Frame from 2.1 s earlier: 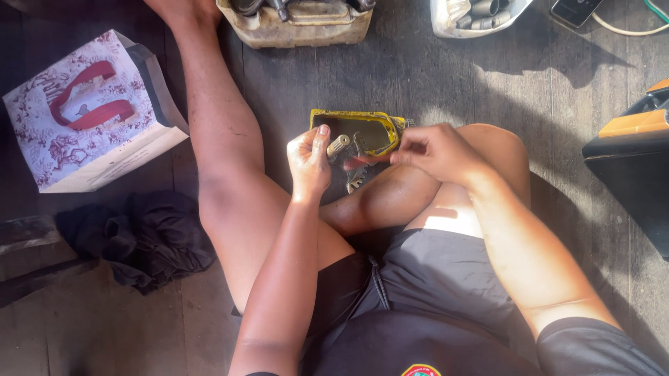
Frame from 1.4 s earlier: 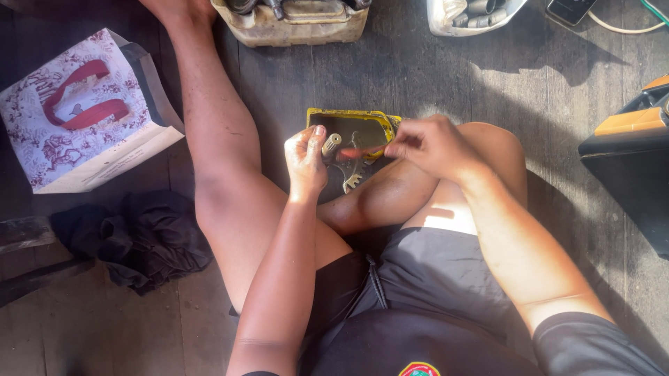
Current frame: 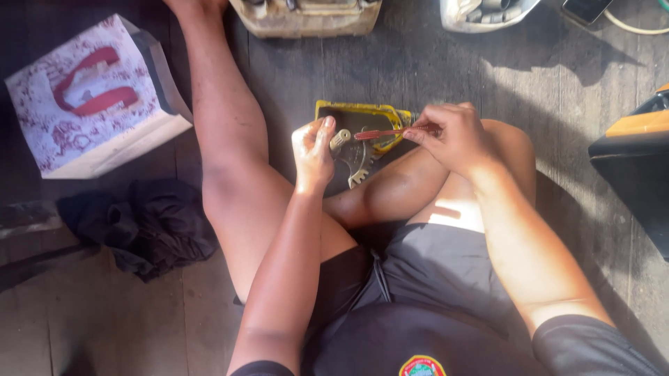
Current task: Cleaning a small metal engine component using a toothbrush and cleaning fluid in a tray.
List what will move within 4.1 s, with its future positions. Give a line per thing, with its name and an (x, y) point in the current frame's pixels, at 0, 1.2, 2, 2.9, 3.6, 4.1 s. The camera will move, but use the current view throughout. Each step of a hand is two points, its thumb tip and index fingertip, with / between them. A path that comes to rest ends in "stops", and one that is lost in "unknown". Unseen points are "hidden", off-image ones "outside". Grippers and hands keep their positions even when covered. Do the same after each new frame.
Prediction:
red toothbrush: (391, 133) (384, 150) (386, 138) (371, 168) (370, 161) (381, 160)
metal shaft with toothed sector gear: (346, 148) (341, 157) (337, 145) (349, 162) (356, 168) (360, 169)
left hand: (333, 121)/(331, 152) (330, 127)/(328, 155) (315, 117)/(318, 150) (336, 126)/(328, 157) (351, 132)/(343, 159) (358, 135)/(350, 162)
right hand: (404, 145)/(412, 142) (403, 156)/(410, 155) (400, 148)/(408, 147) (386, 158)/(401, 153) (382, 158)/(396, 153) (390, 156)/(402, 150)

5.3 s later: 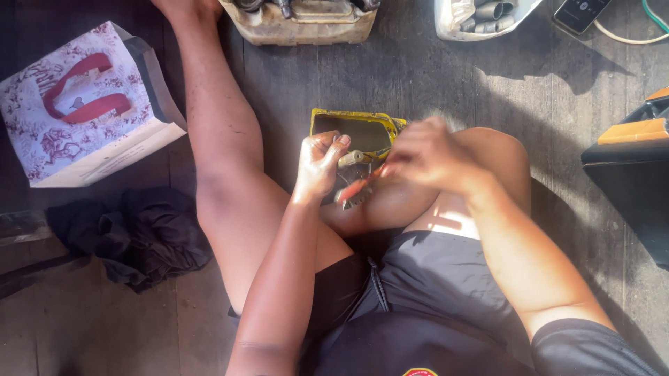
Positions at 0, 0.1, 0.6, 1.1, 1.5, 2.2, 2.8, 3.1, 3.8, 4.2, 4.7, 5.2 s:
red toothbrush: (371, 179) (391, 146) (388, 149) (390, 140) (375, 156) (375, 155) (387, 135) (388, 152) (381, 157) (388, 153) (391, 130) (376, 170)
metal shaft with toothed sector gear: (352, 168) (351, 163) (348, 160) (348, 158) (352, 158) (344, 151) (341, 144) (338, 149) (341, 161) (341, 156) stops
left hand: (349, 136)/(336, 164) (344, 134)/(332, 161) (334, 131)/(328, 159) (333, 129)/(327, 158) (336, 128)/(328, 157) (326, 124)/(325, 155) (320, 118)/(324, 149) (319, 123)/(323, 155) (327, 130)/(326, 161) stops
right hand: (384, 168)/(399, 162) (397, 155)/(412, 150) (400, 153)/(412, 150) (400, 145)/(412, 144) (386, 154)/(401, 151) (393, 151)/(405, 150) (401, 146)/(411, 145) (401, 151)/(412, 149) (396, 157)/(406, 156) (404, 154)/(416, 153) (406, 144)/(416, 144) (394, 164)/(402, 164)

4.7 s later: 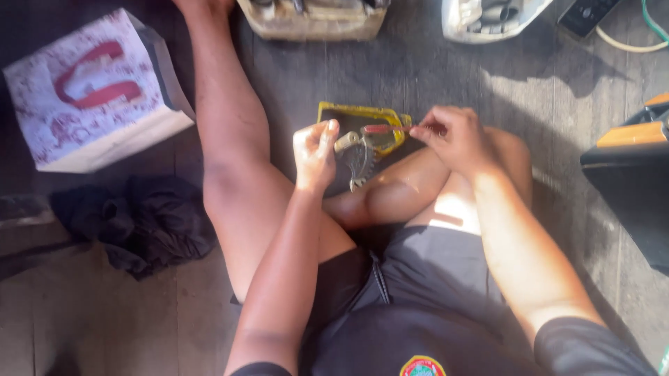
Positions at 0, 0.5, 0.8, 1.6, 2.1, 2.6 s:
red toothbrush: (396, 128) (380, 167) (380, 168) (394, 135) (382, 167) (388, 134)
right hand: (411, 143)/(420, 143) (398, 162)/(406, 162) (398, 161)/(406, 161) (409, 144)/(419, 145) (399, 161)/(410, 160) (403, 142)/(416, 142)

